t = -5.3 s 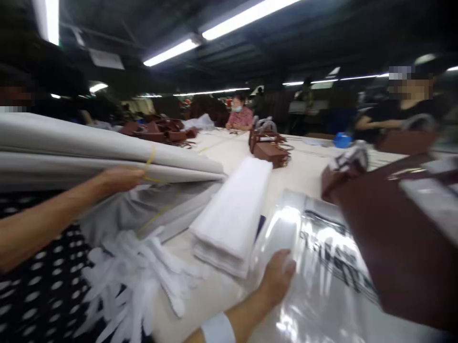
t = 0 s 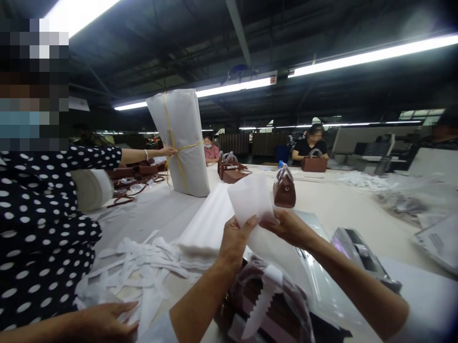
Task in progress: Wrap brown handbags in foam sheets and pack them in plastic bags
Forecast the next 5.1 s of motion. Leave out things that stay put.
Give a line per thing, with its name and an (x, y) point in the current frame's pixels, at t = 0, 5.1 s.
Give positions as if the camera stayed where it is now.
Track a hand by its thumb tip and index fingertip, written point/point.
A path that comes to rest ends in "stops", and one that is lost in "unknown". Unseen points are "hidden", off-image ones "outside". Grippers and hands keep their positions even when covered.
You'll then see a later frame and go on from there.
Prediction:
right hand: (260, 224)/(266, 228) (304, 332)/(320, 285)

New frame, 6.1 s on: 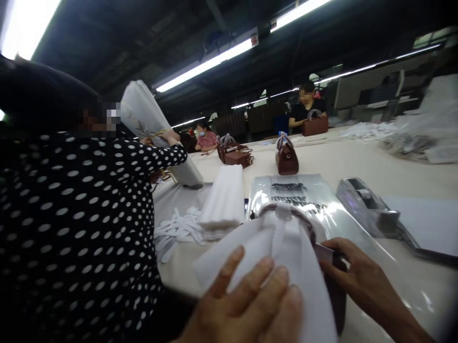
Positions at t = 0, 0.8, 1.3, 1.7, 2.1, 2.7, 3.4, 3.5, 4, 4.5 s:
brown leather handbag: (293, 272) (286, 257) (293, 234) (293, 237) (287, 249) (284, 239) (293, 236) (291, 235) (292, 239) (289, 243)
white foam sheet: (272, 262) (271, 262) (272, 230) (274, 228) (277, 232) (275, 226) (290, 229) (286, 228) (289, 232) (287, 236)
left hand: (267, 315)/(283, 295) (288, 317)/(295, 320) (301, 321)/(302, 296) (295, 283)/(295, 290) (298, 270)/(296, 274) (301, 262)/(306, 235) (325, 259)/(335, 247) (319, 263)/(329, 251) (324, 260)/(330, 256) (329, 274)/(338, 269)
right hand: (314, 257)/(321, 252) (317, 249)/(311, 227) (317, 216)/(311, 209) (314, 216)/(308, 211) (307, 217)/(309, 224) (317, 273)/(318, 258) (321, 259)/(318, 250) (320, 263)/(318, 251) (334, 267)/(335, 265) (333, 261)/(335, 260)

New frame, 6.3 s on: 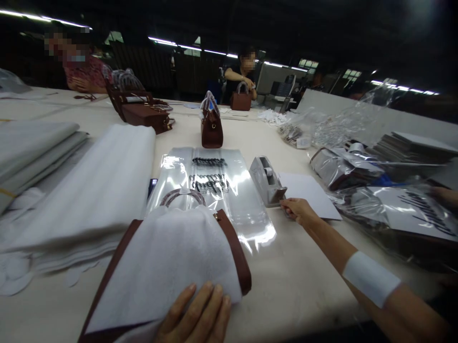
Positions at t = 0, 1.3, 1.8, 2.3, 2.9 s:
brown leather handbag: (172, 272) (173, 283) (174, 277) (173, 298) (162, 309)
white foam sheet: (172, 267) (173, 269) (174, 268) (172, 281) (162, 302)
piece of clear tape: (282, 202) (241, 313) hidden hidden hidden
left hand: (213, 330)/(233, 307) (221, 331)/(234, 308) outside outside (106, 329)/(112, 327)
right hand: (283, 197)/(284, 202) (232, 313)/(251, 306) (218, 302)/(218, 276) (132, 339)/(97, 302) outside/(72, 334)

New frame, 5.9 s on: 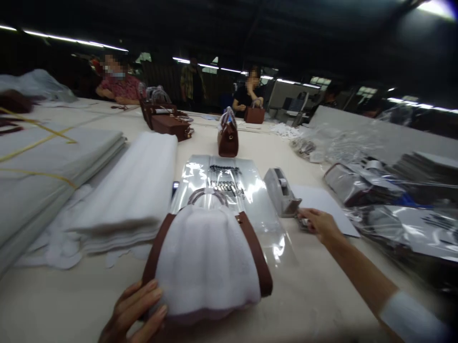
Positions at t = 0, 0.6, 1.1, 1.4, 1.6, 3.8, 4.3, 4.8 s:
brown leather handbag: hidden (209, 267) (206, 272) (211, 267) (214, 262) hidden hidden (354, 264)
white foam sheet: hidden (205, 265) (204, 272) (208, 267) (212, 263) hidden hidden (365, 284)
clear plastic bag with black print: (225, 189) (225, 189) (225, 189) (225, 189) (225, 189) (226, 203) (228, 200) (229, 199)
piece of clear tape: (299, 212) (159, 328) (169, 336) outside (177, 332) hidden hidden hidden
right hand: (301, 206)/(301, 211) (154, 332)/(156, 329) (168, 340)/(183, 325) outside outside unknown

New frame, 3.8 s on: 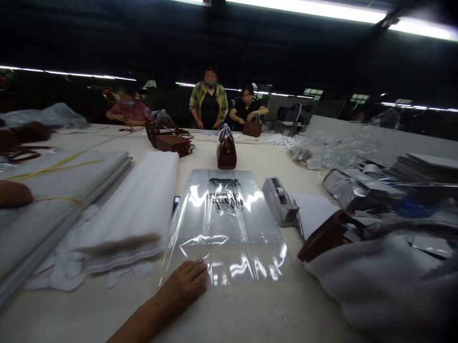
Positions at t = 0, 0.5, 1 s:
left hand: (206, 280)/(212, 275) (205, 266)/(205, 271) (207, 261)/(213, 259)

